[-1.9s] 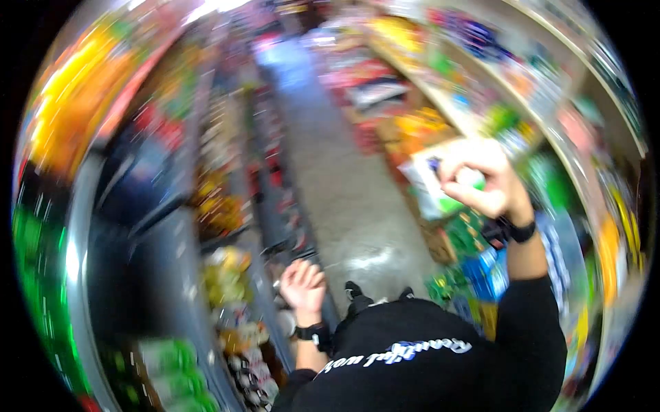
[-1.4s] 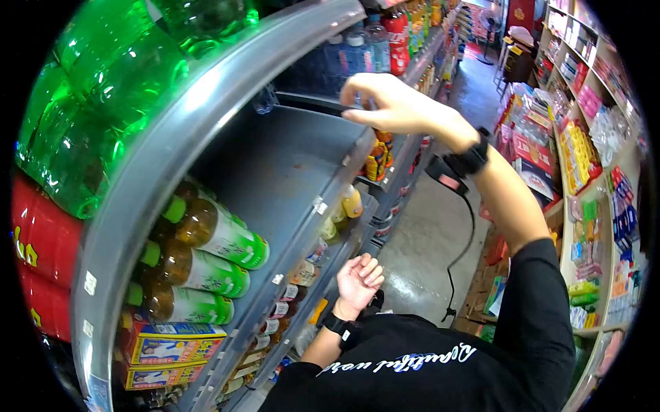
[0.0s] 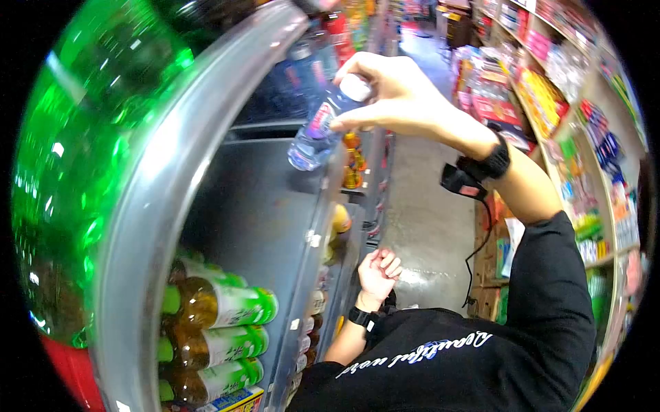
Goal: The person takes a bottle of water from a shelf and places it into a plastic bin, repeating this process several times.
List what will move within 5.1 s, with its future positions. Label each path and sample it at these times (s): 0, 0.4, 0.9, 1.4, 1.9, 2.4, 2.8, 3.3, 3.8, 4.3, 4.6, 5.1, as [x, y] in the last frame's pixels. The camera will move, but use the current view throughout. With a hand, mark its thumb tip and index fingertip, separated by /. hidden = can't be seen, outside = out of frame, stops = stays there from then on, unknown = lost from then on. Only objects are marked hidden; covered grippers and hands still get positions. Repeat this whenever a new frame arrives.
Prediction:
clear water bottle with white cap: [326, 124] [604, 218] hidden hidden [568, 391] [561, 389] hidden hidden hidden hidden hidden hidden
clear water bottle with white cap: [308, 77] [308, 77] [308, 77] [308, 77] [308, 77] [308, 77] [308, 77] [308, 77] [308, 77] [308, 77] [308, 77] [335, 63]
left hand: [377, 250]/[382, 258] [455, 245]/[455, 254] [502, 260]/[501, 268] [422, 336]/[423, 329] [404, 355]/[402, 348] [397, 360]/[393, 353] [400, 364]/[391, 360] [489, 295]/[487, 307] [319, 382]/[352, 375] [302, 367]/[333, 358] [315, 361]/[345, 349] [349, 323]/[373, 315]
right hand: [340, 123]/[345, 82] [610, 236]/[625, 217] unknown

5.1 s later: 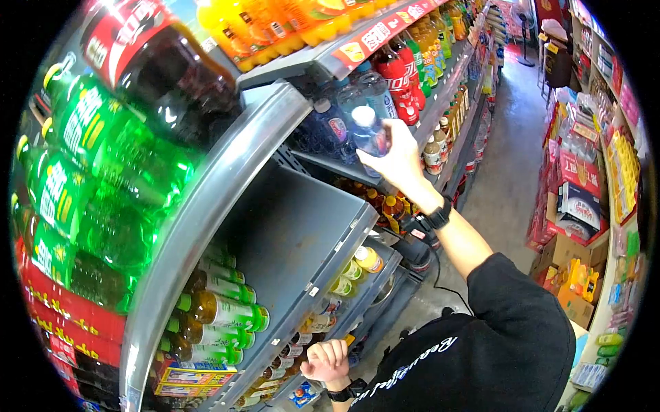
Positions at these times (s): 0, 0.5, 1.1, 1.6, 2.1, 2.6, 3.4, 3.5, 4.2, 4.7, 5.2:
clear water bottle with white cap: [370, 138] [495, 161] [527, 270] [560, 409] hidden hidden hidden hidden hidden hidden hidden
left hand: [300, 363]/[325, 365] [341, 326]/[364, 333] [350, 304]/[366, 319] [397, 323]/[402, 341] [471, 352]/[461, 363] [481, 361]/[470, 371] unknown
right hand: [363, 152]/[384, 123] [487, 179]/[502, 142] [515, 279]/[553, 254] unknown

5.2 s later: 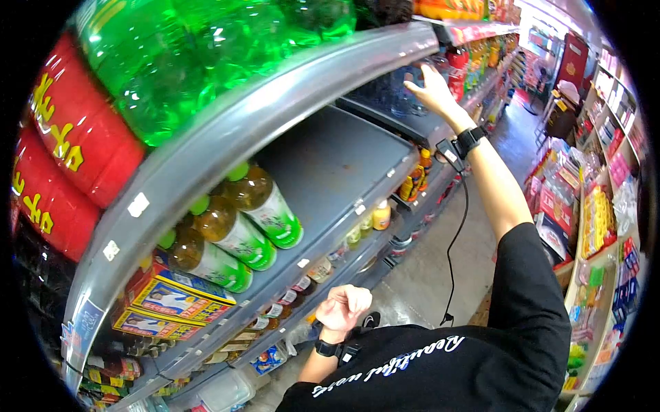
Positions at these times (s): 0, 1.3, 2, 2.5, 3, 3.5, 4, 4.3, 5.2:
left hand: [329, 302]/[349, 312] [400, 272]/[406, 292] [498, 296]/[486, 313] [519, 307]/[505, 325] [515, 308]/[502, 324] [509, 309]/[497, 325] [464, 296]/[460, 314] [399, 299]/[407, 314] [320, 290]/[338, 299]
right hand: [407, 82]/[414, 65] [579, 210]/[603, 197] unknown

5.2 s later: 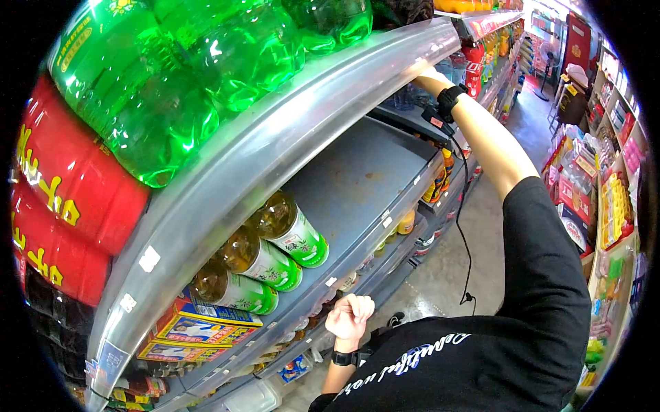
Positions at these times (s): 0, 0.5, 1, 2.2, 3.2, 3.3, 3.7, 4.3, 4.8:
left hand: [335, 308]/[354, 316] [339, 310]/[357, 318] [344, 307]/[358, 319] [555, 317]/[540, 333] [547, 313]/[534, 332] [545, 316]/[534, 333] [538, 317]/[526, 334] [484, 299]/[480, 318] [387, 312]/[400, 327]
right hand: [397, 70]/[395, 61] [395, 72]/[397, 63] [419, 97]/[417, 68] unknown

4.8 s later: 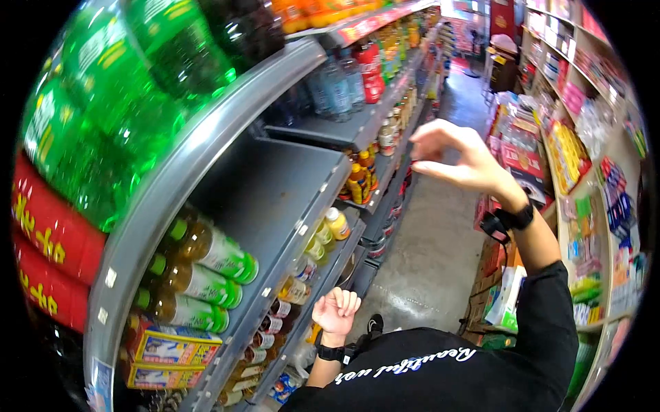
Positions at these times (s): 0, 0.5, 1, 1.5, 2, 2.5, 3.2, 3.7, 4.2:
clear water bottle with white cap: hidden hidden hidden hidden [415, 148] [575, 340] hidden hidden hidden
left hand: [319, 296]/[337, 308] [278, 322]/[298, 328] [273, 308]/[293, 312] [285, 298]/[305, 306] [341, 275]/[354, 291] [437, 267]/[433, 286] [489, 294]/[479, 312] [489, 301]/[481, 320] [486, 304]/[477, 322]
right hand: [420, 170]/[417, 143] [283, 103]/[279, 96] [293, 101]/[288, 88] [302, 105]/[295, 85] [435, 173]/[447, 142] [566, 357]/[588, 349] unknown

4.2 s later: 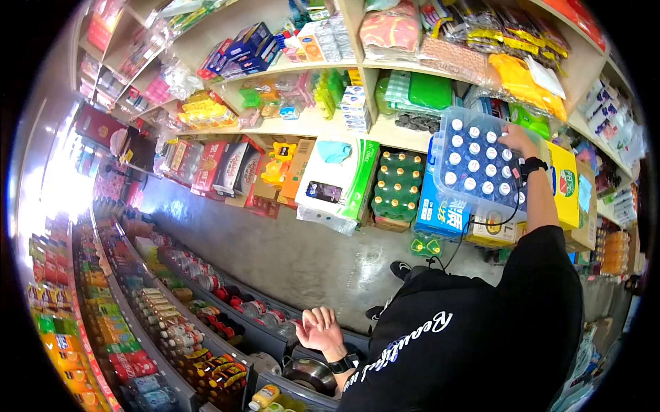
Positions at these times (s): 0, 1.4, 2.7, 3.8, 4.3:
clear water bottle with white cap: hidden hidden hidden [405, 215] [547, 137]
left hand: [294, 324]/[314, 327] outside outside [239, 336]/[258, 339] [251, 299]/[272, 306]
right hand: [501, 139]/[505, 132] outside outside [404, 227]/[425, 193] [548, 136]/[569, 127]

